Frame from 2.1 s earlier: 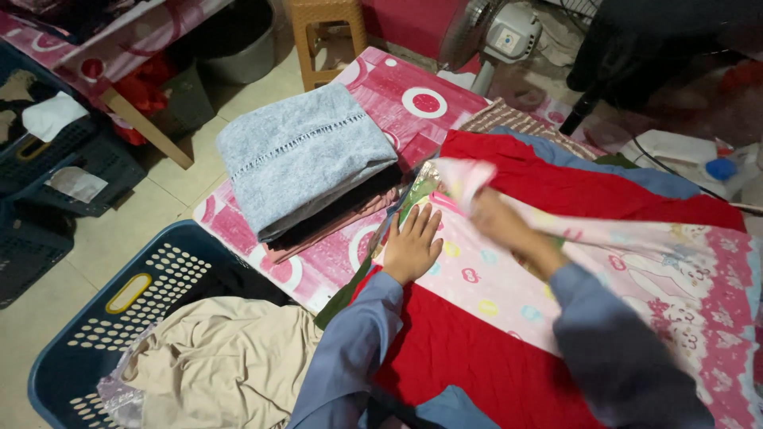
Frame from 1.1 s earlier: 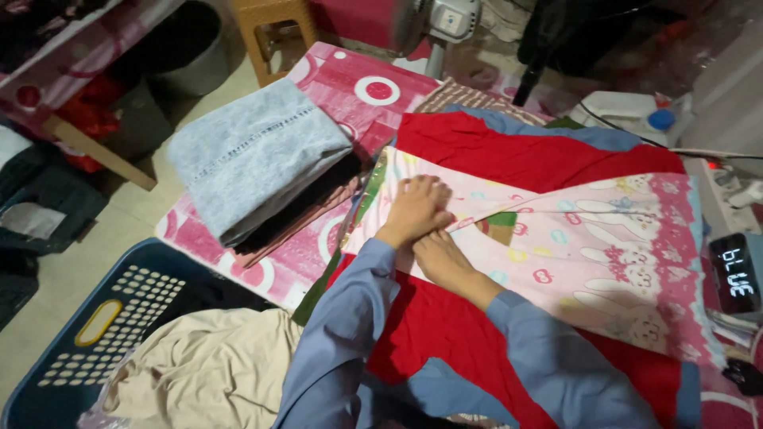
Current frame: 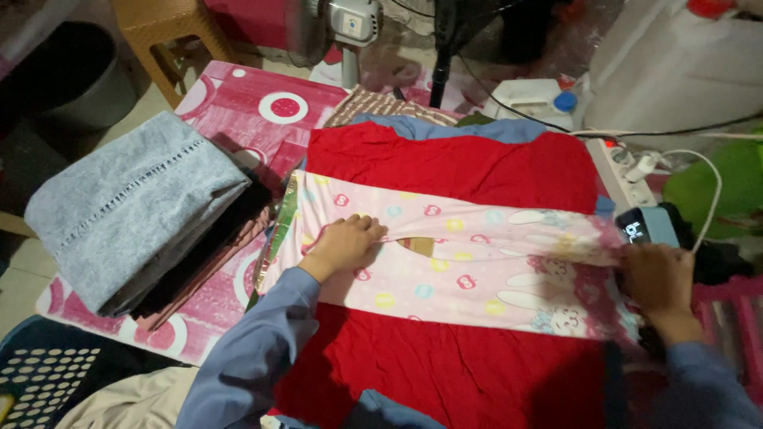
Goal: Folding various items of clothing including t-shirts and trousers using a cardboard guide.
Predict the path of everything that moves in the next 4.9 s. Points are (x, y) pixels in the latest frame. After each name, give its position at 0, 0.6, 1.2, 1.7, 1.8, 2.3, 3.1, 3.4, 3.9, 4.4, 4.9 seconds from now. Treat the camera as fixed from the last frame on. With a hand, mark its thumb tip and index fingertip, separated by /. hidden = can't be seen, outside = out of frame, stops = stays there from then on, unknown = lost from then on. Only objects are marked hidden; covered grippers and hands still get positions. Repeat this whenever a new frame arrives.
pink bunny-print shirt: (453, 260) (447, 264) (452, 263) (437, 261) (431, 257) (420, 257) (345, 254) (345, 256) (362, 247) (414, 288) (417, 287)
left hand: (375, 246)/(382, 231) (384, 246)/(376, 228) (420, 251)/(426, 236) (484, 267)/(480, 247) (530, 287)/(526, 263) (614, 281)/(593, 290) (274, 200)/(272, 193) (271, 298)/(272, 296) (290, 258)/(278, 244) (346, 257)/(337, 256) (356, 248)/(345, 247)
right hand: (624, 263)/(633, 259) (606, 298)/(627, 287) (622, 299)/(639, 296) (632, 350)/(638, 339) (622, 352)/(617, 351) (593, 315)/(590, 311) (479, 304)/(477, 289) (444, 232)/(448, 213) (455, 226)/(454, 223) (497, 316)/(497, 297) (463, 242)/(462, 226)

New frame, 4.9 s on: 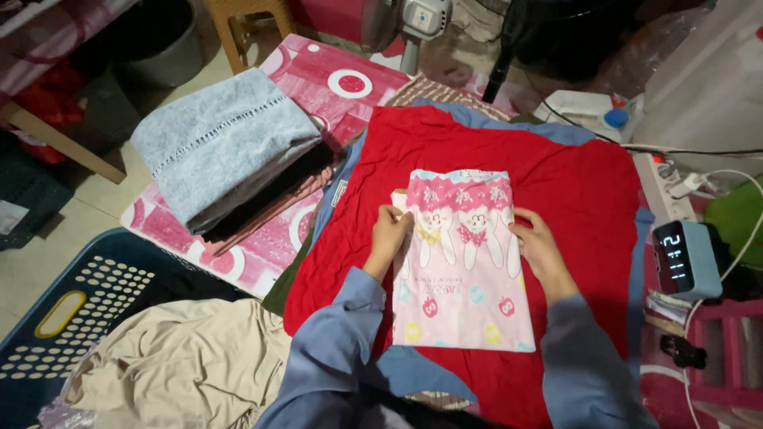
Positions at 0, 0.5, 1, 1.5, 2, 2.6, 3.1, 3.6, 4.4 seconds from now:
pink bunny-print shirt: (461, 260) (463, 267) (467, 259) (467, 272) (466, 269) (468, 265) (468, 264) (465, 263) (474, 204)
left hand: (410, 215)/(399, 213) (406, 211)/(419, 197) (416, 186)/(425, 174) (415, 202)/(418, 192) (408, 199)/(413, 181) (408, 190)/(406, 178) (408, 190)/(410, 180) (397, 180)/(400, 177) (410, 143)/(414, 118)
right hand: (512, 225)/(512, 211) (512, 212)/(504, 194) (517, 192)/(508, 174) (519, 209)/(509, 211) (519, 197)/(511, 197) (518, 186)/(517, 188) (524, 188)/(518, 183) (524, 181)/(519, 181) (575, 168)/(588, 151)

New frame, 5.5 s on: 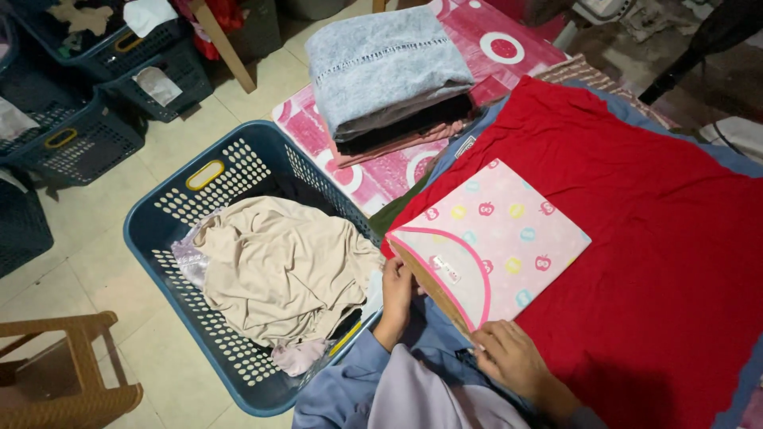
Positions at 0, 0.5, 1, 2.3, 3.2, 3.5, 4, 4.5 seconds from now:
pink bunny-print shirt: (489, 244) (486, 247) (450, 102) (410, 61) (411, 61) (415, 71) (415, 67) (391, 43)
taped cardboard folding guide: (427, 284) (427, 281) (360, 128) (332, 79) (335, 71) (330, 76) (259, 91) (314, 161)
left hand: (407, 260)/(414, 260) (434, 283)/(412, 258) (371, 123)/(354, 93) (334, 71)/(335, 78) (323, 40)/(309, 33) (317, 57)/(307, 45) (173, 67)/(176, 51) (311, 98)/(334, 73)
right hand: (483, 347)/(480, 331) (541, 207)/(547, 194) (533, 85)/(526, 77) (481, 44)/(479, 48) (481, 43)/(479, 48) (485, 44)/(482, 50) (483, 46)/(482, 52) (418, 118)/(404, 83)

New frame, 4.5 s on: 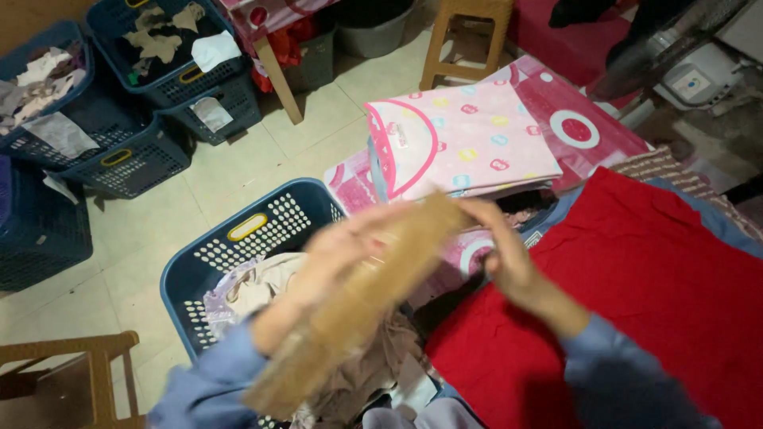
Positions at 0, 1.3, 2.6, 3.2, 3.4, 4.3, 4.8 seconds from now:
taped cardboard folding guide: (364, 304) (582, 350) (579, 311) (575, 311) (573, 311) (573, 311) (581, 309)
red t-shirt: (632, 292) (632, 292) (632, 292) (632, 292) outside outside (689, 411)
left hand: (370, 244)/(397, 208) (478, 296)/(470, 291) (488, 275)/(481, 274) (461, 304)/(447, 284) (436, 334)/(427, 327) (442, 325)/(448, 311) (590, 409)/(586, 390)
right hand: (482, 247)/(469, 207) (615, 195)/(637, 187) (570, 228)/(583, 225) (575, 269)/(587, 249) (559, 339)/(557, 303) (561, 342)/(556, 306) (708, 339)/(690, 316)

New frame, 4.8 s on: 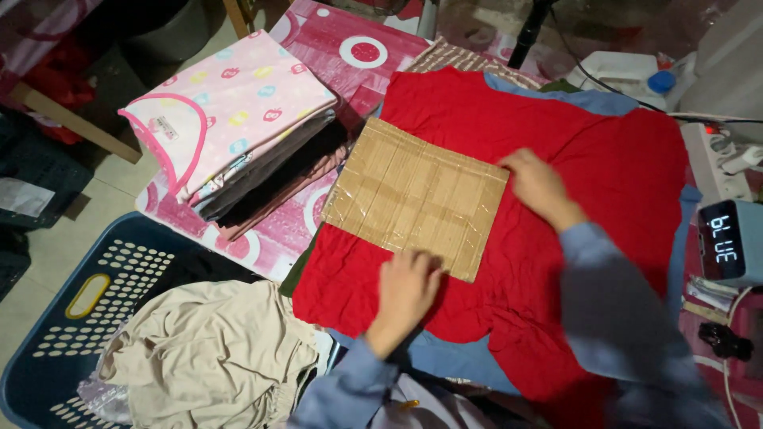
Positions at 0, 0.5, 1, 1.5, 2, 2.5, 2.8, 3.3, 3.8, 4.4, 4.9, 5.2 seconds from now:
taped cardboard folding guide: (415, 199) (392, 223) (363, 247) stops
red t-shirt: (519, 238) (516, 232) (514, 238) (527, 238) (519, 232) (494, 221) (517, 210) (531, 216) (511, 208) (501, 227) (496, 242) (500, 248)
left hand: (437, 275)/(430, 262) (400, 312)/(410, 287) (499, 252)/(478, 218) (517, 231)/(501, 217) (515, 317)/(530, 279) (488, 296)/(483, 256) (489, 252)/(484, 221) (552, 123)/(535, 114) (522, 125)/(507, 113) (474, 221)/(464, 206) (484, 346)/(479, 320) (473, 347)/(481, 338)
right hand: (511, 177)/(494, 166) (541, 208)/(518, 176) (531, 192)/(527, 180) (555, 203)/(545, 182) (554, 165)/(548, 159) (514, 147)/(505, 141) (586, 143)/(583, 122) (682, 132)/(676, 143) (664, 157)/(675, 150) (610, 333)/(609, 329) (596, 394)/(589, 389) (607, 400)/(604, 395)

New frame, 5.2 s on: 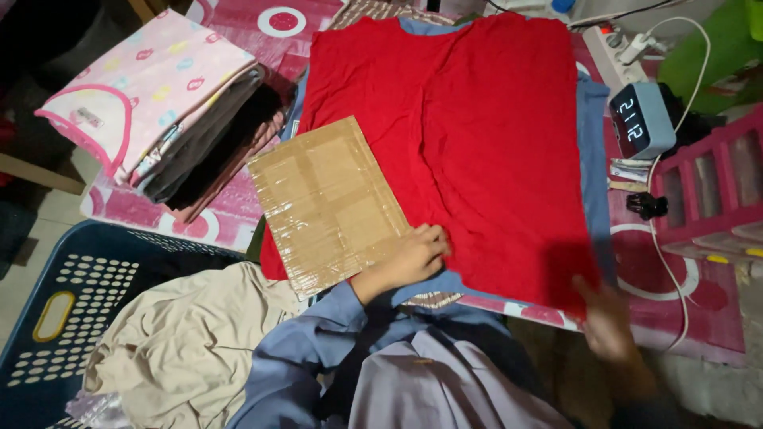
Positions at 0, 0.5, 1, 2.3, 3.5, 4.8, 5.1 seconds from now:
taped cardboard folding guide: (330, 205) (330, 205) (330, 205) (345, 209) (403, 136) (381, 138) (380, 139)
red t-shirt: (441, 161) (438, 161) (438, 169) (441, 137) stops
left hand: (441, 262)/(446, 253) (435, 227)/(442, 219) (426, 171)/(429, 157) (338, 126)/(330, 114) (346, 161)/(328, 150) (296, 167)/(290, 169) (292, 168)/(291, 169)
right hand: (571, 282)/(569, 281) (459, 298)/(460, 269) (442, 321)/(449, 304) (438, 273)/(432, 262) (441, 88)/(441, 85) (411, 86)/(411, 81) (410, 86)/(409, 80)

